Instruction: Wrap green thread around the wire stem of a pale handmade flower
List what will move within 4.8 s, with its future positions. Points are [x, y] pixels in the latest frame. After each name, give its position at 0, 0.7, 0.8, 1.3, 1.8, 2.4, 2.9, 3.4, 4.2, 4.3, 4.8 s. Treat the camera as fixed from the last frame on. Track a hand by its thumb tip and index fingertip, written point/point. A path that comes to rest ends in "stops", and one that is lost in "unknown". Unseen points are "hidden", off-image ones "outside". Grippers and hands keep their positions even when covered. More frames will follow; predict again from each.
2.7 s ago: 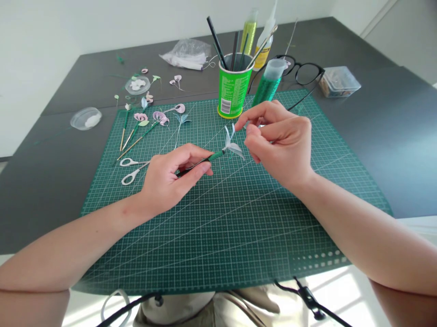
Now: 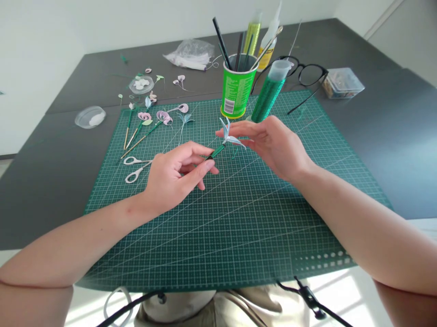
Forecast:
pale blue handmade flower on a thread-wrapped stem: [218, 151] [201, 134] [202, 134] [225, 173] [230, 187] stops
left hand: [213, 163]/[213, 159] [205, 145]/[198, 145] [205, 145]/[198, 145] [220, 180]/[220, 184] [222, 191]/[219, 193] [221, 188]/[221, 190] [221, 187]/[221, 188] [220, 185]/[217, 189] [223, 187]/[220, 189] [222, 187]/[220, 189] [221, 183]/[219, 187]
right hand: [248, 122]/[223, 136] [214, 168]/[212, 170] [215, 164]/[217, 170] [225, 162]/[227, 179] [221, 154]/[213, 162] [226, 143]/[219, 154] [225, 146]/[221, 156] [226, 143]/[221, 154] [232, 137]/[225, 150] [233, 138]/[225, 150] [230, 144]/[226, 155]

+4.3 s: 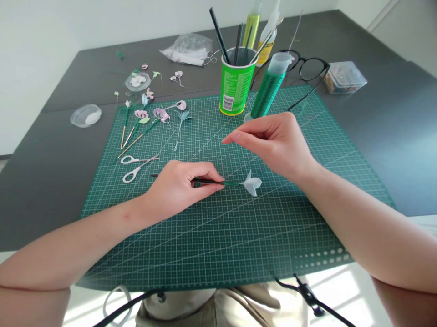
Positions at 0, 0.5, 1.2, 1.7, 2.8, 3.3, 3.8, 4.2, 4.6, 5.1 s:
pale blue handmade flower on a thread-wrapped stem: [230, 183] [230, 183] [230, 176] [232, 180] [231, 180] [215, 147] [209, 139] [213, 153] [216, 163] [225, 173]
left hand: [221, 186]/[220, 187] [220, 182]/[218, 185] [219, 177]/[218, 179] [220, 181]/[224, 183] [220, 181]/[221, 184] [205, 156]/[203, 151] [201, 149]/[201, 144] [205, 159]/[206, 159] [205, 165]/[210, 168] [212, 175]/[214, 176]
right hand: [232, 135]/[224, 148] [229, 142]/[224, 152] [229, 142]/[226, 153] [228, 142]/[225, 155] [227, 143]/[225, 156] [223, 144]/[225, 155] [222, 187]/[221, 197] [229, 196]/[220, 204] [224, 173]/[214, 185] [225, 140]/[213, 143]

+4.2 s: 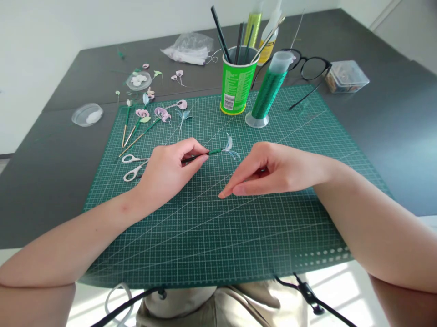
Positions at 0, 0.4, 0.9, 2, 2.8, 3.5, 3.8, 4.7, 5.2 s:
pale blue handmade flower on a thread-wrapped stem: [214, 152] [217, 163] [226, 172] [230, 173] [231, 175] [230, 176] [229, 172] [230, 169] [210, 136]
left hand: [206, 158]/[206, 158] [206, 164]/[211, 167] [212, 174]/[215, 175] [217, 174]/[221, 174] [219, 176]/[222, 175] [219, 176]/[218, 183] [216, 173]/[217, 181] [216, 170]/[220, 170] [205, 150]/[207, 145]
right hand: [230, 194]/[220, 203] [225, 172]/[215, 183] [226, 139]/[214, 142] [227, 138]/[215, 144] [222, 142]/[220, 155] [253, 96]/[217, 156] [248, 97]/[218, 156] [247, 98]/[220, 157] [262, 77]/[225, 148]

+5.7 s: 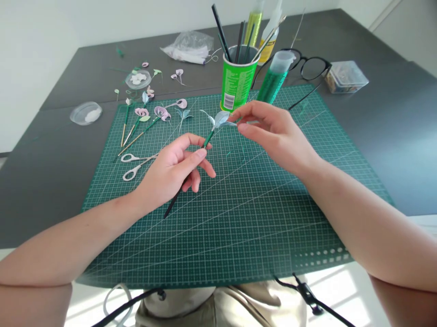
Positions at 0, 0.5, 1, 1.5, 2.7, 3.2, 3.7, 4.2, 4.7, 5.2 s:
pale blue handmade flower on a thread-wrapped stem: [209, 138] [211, 141] [209, 140] [210, 143] [186, 119] [198, 127] [206, 135] [206, 133] [224, 163] [231, 182]
left hand: [210, 150]/[207, 151] [214, 152]/[210, 152] [213, 151]/[209, 151] [213, 154]/[208, 154] [190, 127]/[189, 130] [199, 138]/[200, 139] [209, 143]/[208, 144] [207, 143]/[206, 144] [218, 171]/[220, 171] [222, 187]/[226, 190]
right hand: [236, 128]/[227, 129] [231, 134]/[225, 140] [219, 164]/[199, 158] [218, 166]/[223, 177] unknown

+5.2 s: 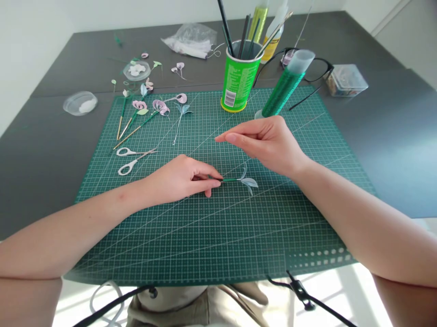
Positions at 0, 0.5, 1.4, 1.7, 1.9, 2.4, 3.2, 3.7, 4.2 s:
pale blue handmade flower on a thread-wrapped stem: [228, 180] [228, 179] [228, 175] [229, 175] [228, 175] [227, 173] stops
left hand: [220, 184]/[223, 188] [218, 183]/[222, 184] [220, 179]/[220, 181] [220, 179]/[220, 182] [220, 179]/[219, 180] [218, 177]/[218, 177] [218, 174]/[213, 176] stops
right hand: [222, 137]/[215, 143] [221, 138]/[216, 145] [224, 134]/[220, 141] [225, 134]/[220, 141] [223, 138]/[222, 147] [223, 142]/[220, 150] [224, 139]/[221, 145] [227, 132]/[221, 137] [222, 137]/[218, 142]

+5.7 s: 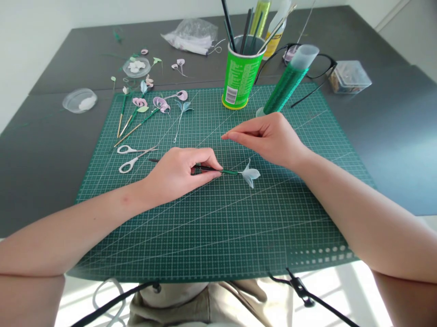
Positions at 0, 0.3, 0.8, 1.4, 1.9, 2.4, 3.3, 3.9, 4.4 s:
pale blue handmade flower on a thread-wrapped stem: [229, 172] [229, 172] [229, 172] [227, 168] [225, 151] [214, 134] [225, 166] [229, 168] [228, 169]
left hand: [220, 173]/[216, 175] [219, 175]/[218, 176] [219, 174]/[217, 176] [219, 171]/[216, 171] [213, 155]/[217, 151] [206, 144]/[209, 141] [215, 168]/[222, 169] [219, 170]/[225, 170] [217, 172]/[217, 173]
right hand: [226, 137]/[223, 143] [228, 132]/[222, 138] [228, 134]/[223, 140] [226, 137]/[225, 146] [222, 143]/[227, 149] [224, 174]/[225, 179] [225, 146]/[219, 150] [226, 140]/[218, 143] [226, 143]/[218, 148]

